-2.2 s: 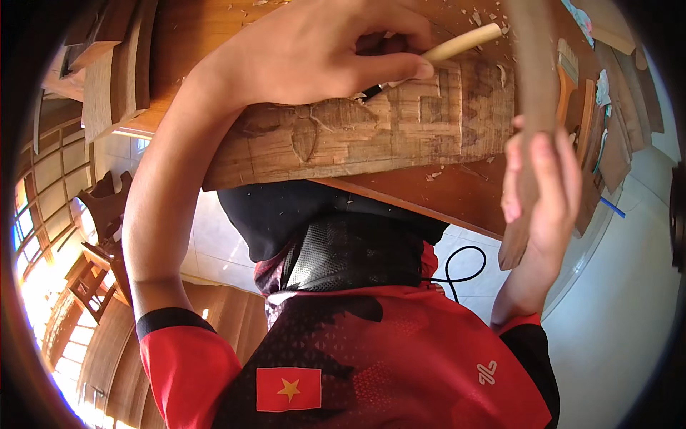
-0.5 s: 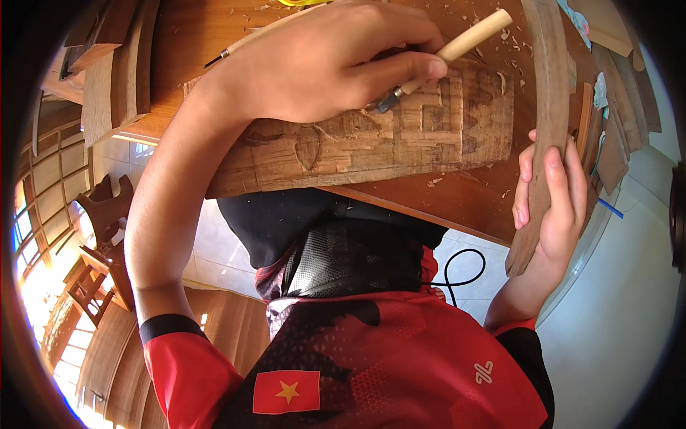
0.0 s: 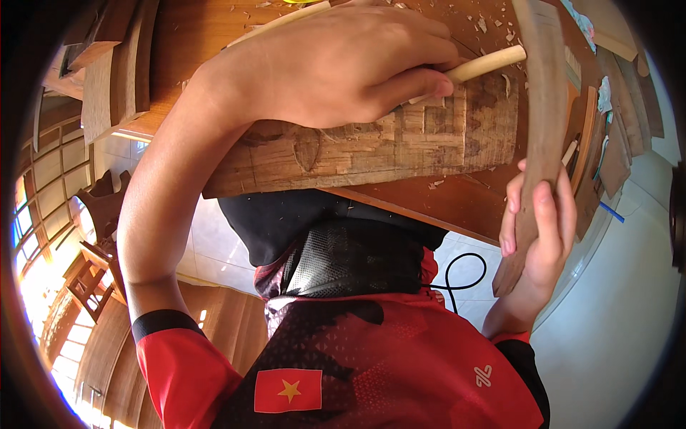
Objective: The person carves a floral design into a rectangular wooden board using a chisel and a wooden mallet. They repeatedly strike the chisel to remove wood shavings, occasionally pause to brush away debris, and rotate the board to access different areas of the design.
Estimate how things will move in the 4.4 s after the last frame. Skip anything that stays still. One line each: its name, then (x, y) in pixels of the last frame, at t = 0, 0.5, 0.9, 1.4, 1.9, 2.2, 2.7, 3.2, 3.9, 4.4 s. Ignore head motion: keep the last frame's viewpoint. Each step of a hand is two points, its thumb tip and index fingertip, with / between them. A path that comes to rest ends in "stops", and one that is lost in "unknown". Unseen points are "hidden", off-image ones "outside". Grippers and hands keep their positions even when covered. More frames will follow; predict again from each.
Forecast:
wood-handled flat chisel: (454, 76) (451, 77) (446, 75) (431, 49) (442, 58) (441, 60) (437, 64) (357, 61) (235, 64) (241, 61)
flat wooden mallet stick: (546, 134) (533, 146) (525, 142) (547, 126) (550, 126) (550, 128) (557, 111) (505, 101) (407, 67) (378, 48)
left hand: (446, 84)/(424, 77) (441, 91)/(421, 81) (438, 93)/(421, 78) (416, 72)/(387, 63) (439, 76)/(414, 82) (434, 77)/(409, 78) (435, 80)/(413, 73) (345, 97)/(355, 91) (255, 87)/(264, 74) (264, 86)/(267, 79)
right hand: (552, 180)/(525, 161) (540, 182)/(509, 167) (529, 177)/(499, 162) (551, 169)/(520, 152) (552, 171)/(523, 152) (550, 173)/(524, 153) (564, 129)/(531, 112) (498, 140)/(486, 116) (389, 139)/(406, 92) (376, 127)/(404, 75)

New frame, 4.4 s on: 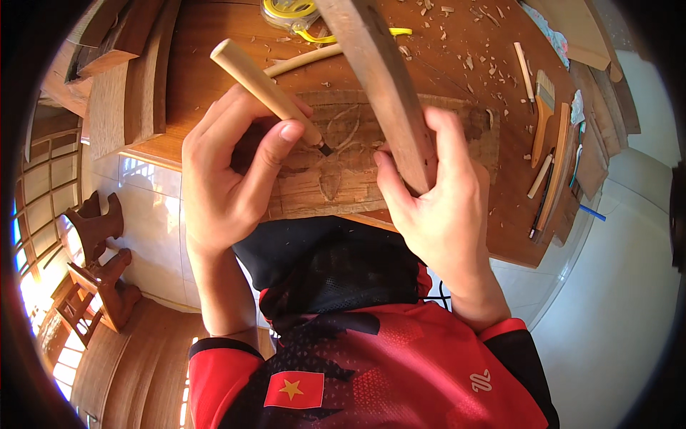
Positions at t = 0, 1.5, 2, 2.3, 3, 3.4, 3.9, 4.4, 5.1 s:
wood-handled flat chisel: (273, 97) (271, 92) (267, 93) (265, 94) (267, 101) (431, 82) (457, 117) (471, 152) (470, 156)
flat wooden mallet stick: (388, 91) (337, 95) (376, 74) (421, 74) (470, 94) (505, 123) (505, 136) (518, 133) (558, 187)
left hand: (297, 122)/(295, 115) (292, 114)/(287, 113) (284, 112)/(284, 109) (283, 113)/(283, 110) (288, 119)/(288, 118) (404, 116)/(402, 100) (424, 127)/(435, 117) (434, 154)/(458, 145) (436, 155)/(458, 155)
right hand: (384, 159)/(411, 117) (382, 156)/(390, 108) (375, 153)/(414, 88) (384, 118)/(424, 69) (442, 116)/(466, 89) (487, 160)/(495, 139) (488, 176)/(496, 151) (501, 189)/(506, 165) (558, 242)/(527, 201)

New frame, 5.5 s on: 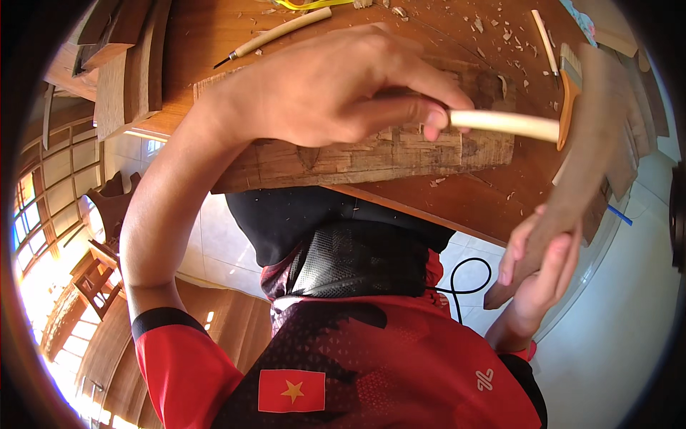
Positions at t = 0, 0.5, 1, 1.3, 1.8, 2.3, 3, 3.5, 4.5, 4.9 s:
wood-handled flat chisel: (473, 119) (474, 117) (469, 116) (465, 114) (456, 116) (457, 119) (455, 114) (452, 113) (444, 99) (441, 103)
flat wooden mallet stick: (584, 174) (589, 181) (592, 186) (569, 179) (540, 164) (557, 175) (562, 172) (561, 179) (580, 182) (561, 171)
left hand: (432, 117)/(464, 116) (427, 117)/(462, 112) (423, 117)/(463, 115) (416, 111)/(457, 103) (405, 117)/(460, 98) (421, 108)/(443, 106) (446, 117)/(448, 108) (443, 113)/(436, 111) (425, 109)/(432, 102) (427, 110)/(433, 100)
right hand: (574, 233)/(541, 198) (586, 227)/(548, 197) (597, 225)/(558, 195) (574, 208)/(536, 188) (548, 203)/(511, 189) (562, 208)/(524, 191) (566, 208)/(529, 194) (560, 216)/(526, 205) (573, 219)/(536, 200) (568, 208)/(531, 192)

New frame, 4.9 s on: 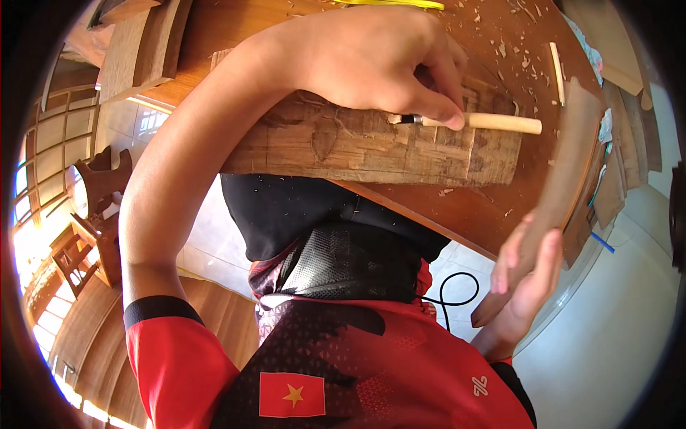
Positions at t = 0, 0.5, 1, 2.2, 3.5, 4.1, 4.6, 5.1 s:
wood-handled flat chisel: (472, 120) (456, 72) (466, 65) (462, 97) (307, 9) (300, 10) (300, 18) (295, 17)
flat wooden mallet stick: (561, 195) (548, 181) (546, 166) (543, 161) (429, 57) (457, 31) (435, 53) (385, 56)
left hand: (461, 125)/(462, 116) (432, 98)/(430, 95) (436, 85)/(440, 72) (451, 105)/(440, 94) (297, 47)/(305, 49) (291, 43)/(296, 48) (290, 43)/(294, 48) (290, 35)/(295, 41)
right hand: (563, 230)/(530, 212) (555, 221)/(518, 208) (556, 215)/(515, 202) (575, 189)/(537, 179) (388, 139)/(431, 103) (425, 110)/(449, 64) (406, 136)/(433, 85) (398, 121)/(411, 67)

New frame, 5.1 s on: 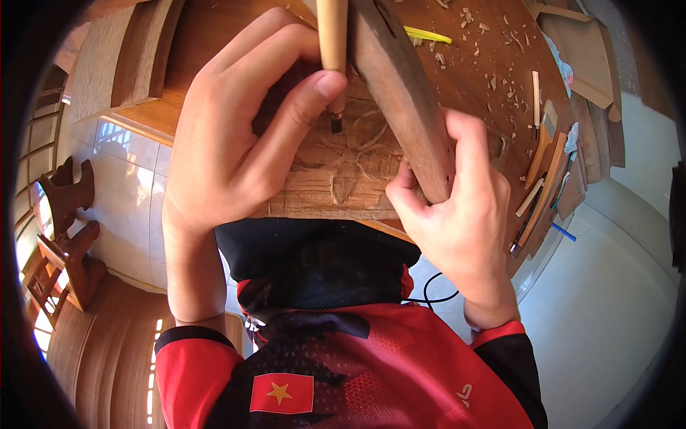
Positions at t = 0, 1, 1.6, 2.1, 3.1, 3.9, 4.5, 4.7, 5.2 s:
wood-handled flat chisel: (333, 48) (310, 56) (305, 54) (309, 60) (355, 118) (347, 243) (344, 229) (341, 231) (329, 256)
flat wooden mallet stick: (405, 97) (412, 86) (403, 85) (401, 86) (511, 139) (520, 153) (407, 296) (390, 331) (374, 297)
left hand: (331, 71)/(325, 74) (318, 71)/(313, 77) (322, 88)/(318, 86) (319, 86)/(313, 87) (373, 148)/(387, 137) (364, 212)/(391, 192) (357, 207)/(387, 184) (349, 204)/(377, 180) (350, 210)/(363, 192)
right hand: (409, 159)/(436, 116) (408, 161)/(443, 94) (408, 165)/(450, 100) (413, 156)/(447, 103) (494, 169)/(508, 137) (513, 199)/(523, 159) (468, 295)/(492, 245) (455, 299)/(468, 274) (426, 298)/(435, 274)

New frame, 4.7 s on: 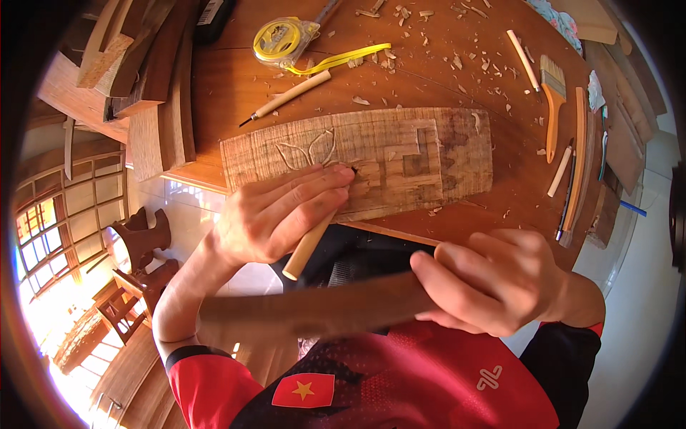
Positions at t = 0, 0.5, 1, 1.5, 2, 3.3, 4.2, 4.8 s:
wood-handled flat chisel: (316, 231) (313, 252) (293, 195) (312, 205) (304, 199) (304, 211) stops
flat wooden mallet stick: (343, 308) (348, 284) (374, 251) (441, 96) (388, 129) (313, 291) (313, 311) (309, 305)
left hand: (326, 210)/(334, 187) (333, 216)/(330, 199) (328, 186)/(311, 176) (349, 190)/(339, 176) (343, 190)/(331, 173) (334, 198)/(323, 178) (330, 210)/(322, 194) (329, 208)/(322, 190)
right hand: (426, 286)/(423, 256) (411, 289)/(406, 262) (439, 269)/(447, 229) (508, 191)/(509, 146) (481, 215)/(483, 150) (387, 288)/(388, 253) (379, 299)/(376, 267) (378, 289)/(374, 256)

